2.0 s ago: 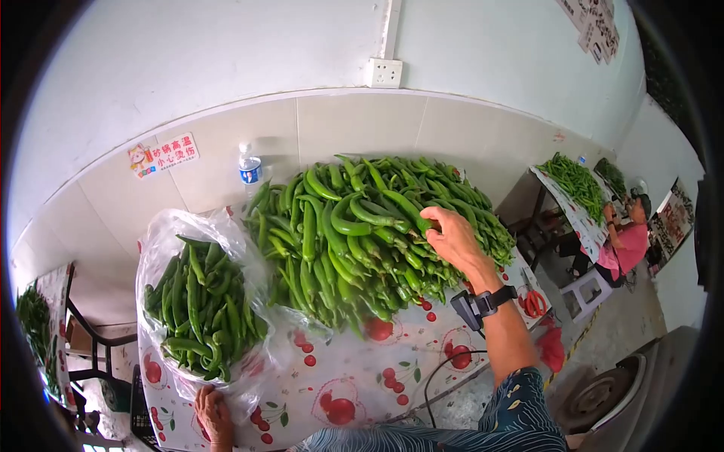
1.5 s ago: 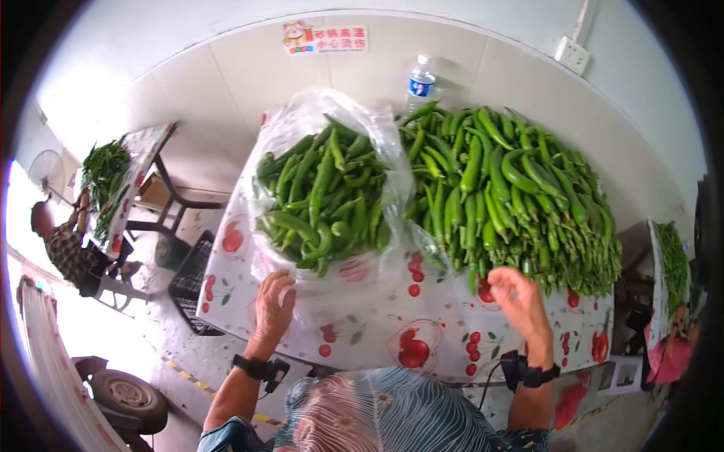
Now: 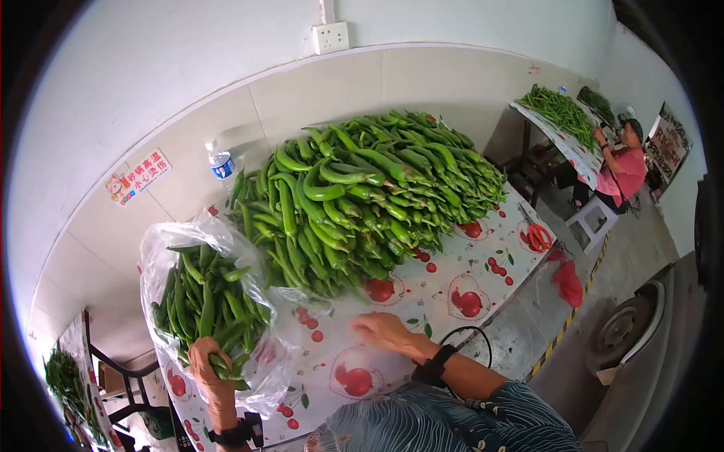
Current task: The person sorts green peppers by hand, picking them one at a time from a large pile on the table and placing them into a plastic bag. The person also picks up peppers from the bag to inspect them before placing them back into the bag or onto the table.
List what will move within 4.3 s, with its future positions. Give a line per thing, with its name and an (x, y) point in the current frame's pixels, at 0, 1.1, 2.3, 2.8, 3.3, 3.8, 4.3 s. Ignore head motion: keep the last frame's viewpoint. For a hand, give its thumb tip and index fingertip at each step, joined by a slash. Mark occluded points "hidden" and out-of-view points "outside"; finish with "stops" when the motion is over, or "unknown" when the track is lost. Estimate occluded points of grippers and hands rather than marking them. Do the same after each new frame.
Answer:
straight pointed green pepper: hidden (365, 316) (362, 271) (362, 271) hidden hidden hidden
plump green pepper: hidden (321, 376) (321, 376) (322, 349) (318, 341) (364, 158) (356, 155)
large curved green pepper: hidden (306, 393) (305, 391) (301, 379) stops
hooked green pepper: hidden (293, 367) (315, 387) (316, 370) stops
left hand: (224, 355)/(215, 349) (302, 379)/(285, 343) (306, 402)/(298, 377) (306, 389)/(297, 363) stops
right hand: (359, 332)/(354, 327) (397, 297)/(388, 293) (383, 274)/(377, 264) (346, 351)/(345, 342) (339, 338)/(332, 333) (397, 191)/(399, 165) (385, 165)/(379, 148)

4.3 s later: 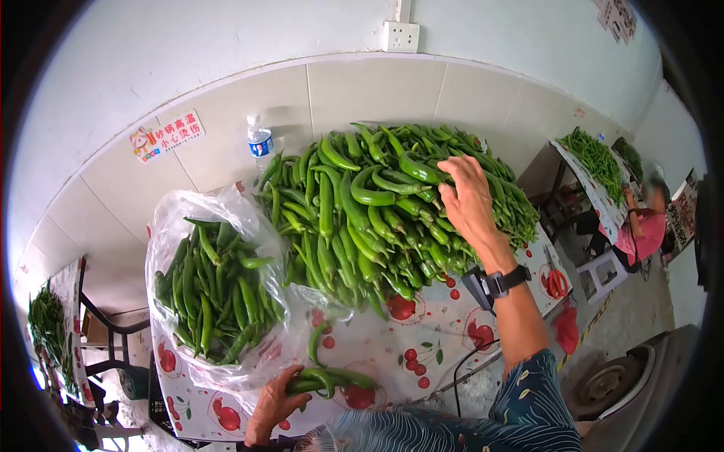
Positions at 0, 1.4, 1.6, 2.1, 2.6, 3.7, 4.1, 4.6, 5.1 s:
large curved green pepper: (303, 386) (329, 351) (285, 331) (359, 220) (351, 133) (352, 156) stops
hooked green pepper: (322, 377) (361, 404) (332, 382) (321, 375) (311, 376) (328, 335) (520, 188) (484, 176) hidden
left hand: (309, 397)/(301, 371) (347, 404)/(345, 385) (316, 384)/(313, 364) (304, 376)/(301, 363) (292, 377)/(293, 369) (326, 375)/(319, 359) (303, 381)/(307, 375) (312, 388)/(314, 375) (256, 352)/(255, 338)
right hand: (445, 187)/(444, 169) (335, 333)/(322, 328) (333, 367)/(320, 346) (406, 257)/(404, 229) (364, 132)/(368, 124) (335, 353)/(327, 350) (526, 204)/(517, 196) (488, 180)/(487, 173) (470, 273)/(465, 269)

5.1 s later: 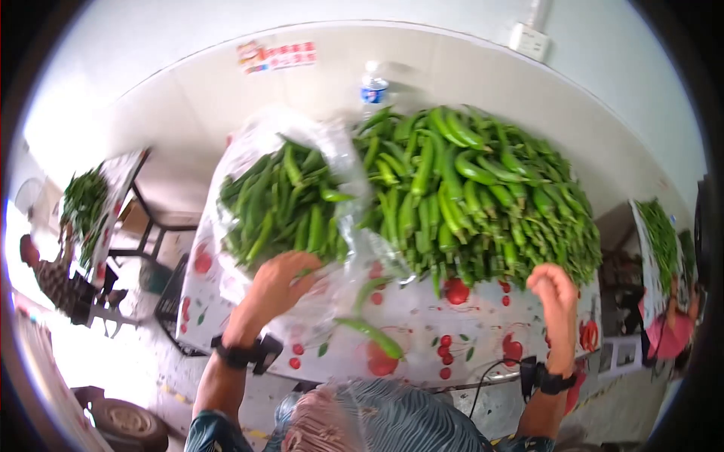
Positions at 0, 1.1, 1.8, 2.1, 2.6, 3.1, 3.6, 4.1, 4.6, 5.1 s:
long bright green pepper: (373, 334) (371, 329) (580, 261) (618, 234) (617, 230) (612, 237) (596, 212) (595, 216) (590, 203) hidden
slender green pepper: hidden hidden (339, 225) (377, 254) (376, 259) (394, 265) (390, 264) (408, 260) (420, 260) (430, 265)
dark green pepper: hidden hidden hidden (345, 331) (361, 335) (380, 322) (379, 316) (398, 309) hidden hidden
left hand: (310, 279)/(315, 265) (323, 246)/(316, 208) (317, 260)/(327, 214) (363, 284)/(372, 247) (372, 269)/(373, 256) (393, 272)/(391, 259) (388, 292)/(393, 271) (408, 280)/(408, 268) (424, 272)/(413, 258) (430, 277)/(426, 268)
right hand: (540, 278)/(535, 273) (382, 344)/(391, 329) (588, 285)/(583, 274) (619, 258)/(622, 250) (620, 244)/(622, 240) (615, 249)/(617, 247) (596, 224)/(597, 218) (598, 229)/(598, 224) (589, 215)/(588, 211) (626, 212)/(622, 209)

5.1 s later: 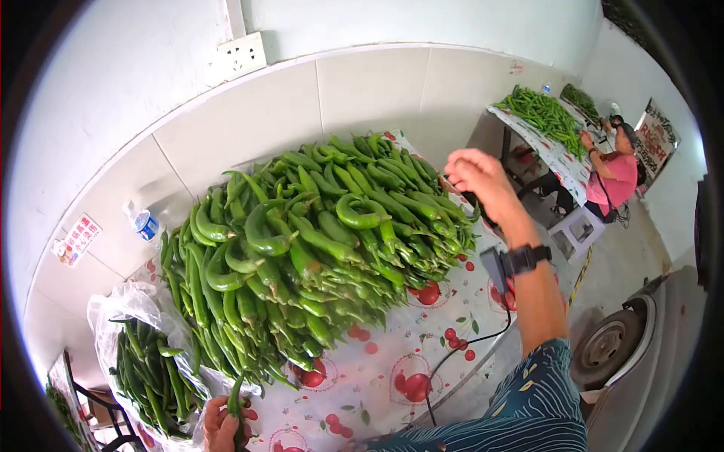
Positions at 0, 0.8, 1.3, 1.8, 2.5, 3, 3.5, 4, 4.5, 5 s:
slender green pepper: (235, 399) (321, 384) (409, 273) hidden hidden hidden hidden hidden hidden hidden
dark green pepper: hidden outside (236, 436) (244, 436) (241, 443) (235, 448) outside (287, 251) (310, 224) hidden
left hand: (235, 414)/(237, 399) (217, 443)/(215, 436) (249, 443)/(248, 439) (251, 446)/(251, 437) outside/(239, 441) outside/(237, 446) outside/(253, 449) outside outside outside
right hand: (457, 163)/(450, 161) (323, 375)/(314, 361) (411, 283)/(411, 252) (337, 225)/(337, 207) (357, 246)/(369, 225) (354, 228)/(358, 214) outside/(261, 450) (339, 277)/(336, 246) (323, 235)/(323, 226) (344, 296)/(344, 278)

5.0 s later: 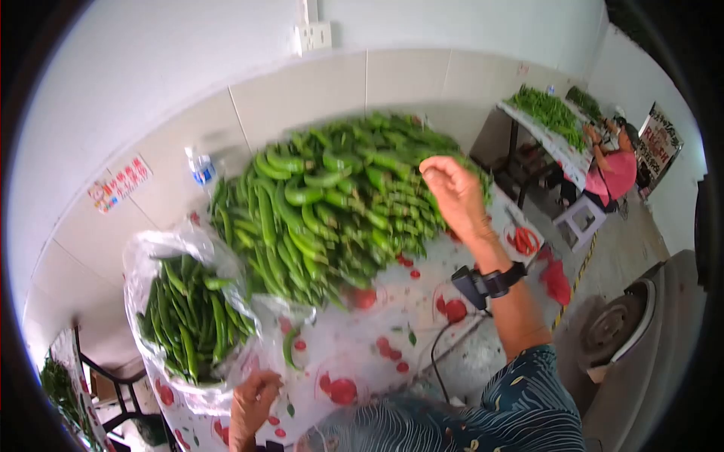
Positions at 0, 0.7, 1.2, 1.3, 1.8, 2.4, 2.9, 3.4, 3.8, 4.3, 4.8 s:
straight light green pepper: hidden hidden hidden hidden (182, 320) (298, 338) (407, 274) (429, 264) (455, 272) (479, 135) (436, 131)
small bunch of green peppers: hidden hidden hidden hidden (158, 292) (274, 401) (280, 399) (289, 393) (286, 392) hidden hidden
left hand: (274, 387)/(276, 380) (224, 363)/(220, 351) (194, 303)/(179, 268) (196, 299)/(183, 264) (165, 295)/(161, 280) (287, 390)/(284, 379) (285, 363)/(280, 336) (276, 363)/(277, 351) stops
right hand: (424, 177)/(422, 168) (398, 336)/(394, 332) (400, 330)/(395, 326) (400, 329)/(394, 325) (400, 327)/(395, 325) (346, 354)/(335, 340) (407, 279)/(399, 276) (441, 298)/(445, 290) (466, 300)/(460, 300) (501, 167)/(498, 168) (448, 140)/(452, 138)

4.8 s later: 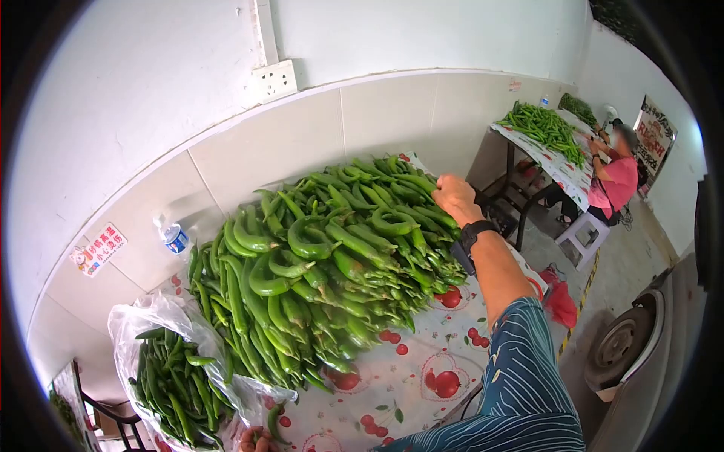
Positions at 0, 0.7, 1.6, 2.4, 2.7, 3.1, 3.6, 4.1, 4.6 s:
small bunch of green peppers: hidden hidden (249, 450) (287, 448) (276, 444) (271, 440) (256, 445) (253, 443) (243, 381)
left hand: (266, 437)/(264, 428) (266, 437)/(264, 429) (228, 426)/(231, 416) (278, 450)/(284, 435) (264, 443)/(268, 428) (266, 446)/(259, 426) outside/(269, 440) outside/(267, 440) (225, 448)/(238, 429)
right hand: (437, 192)/(442, 187) (432, 199)/(418, 184) (349, 344)/(335, 325) outside outside/(288, 445) outside/(284, 431) outside/(292, 440) outside/(290, 448) (286, 404)/(274, 382)

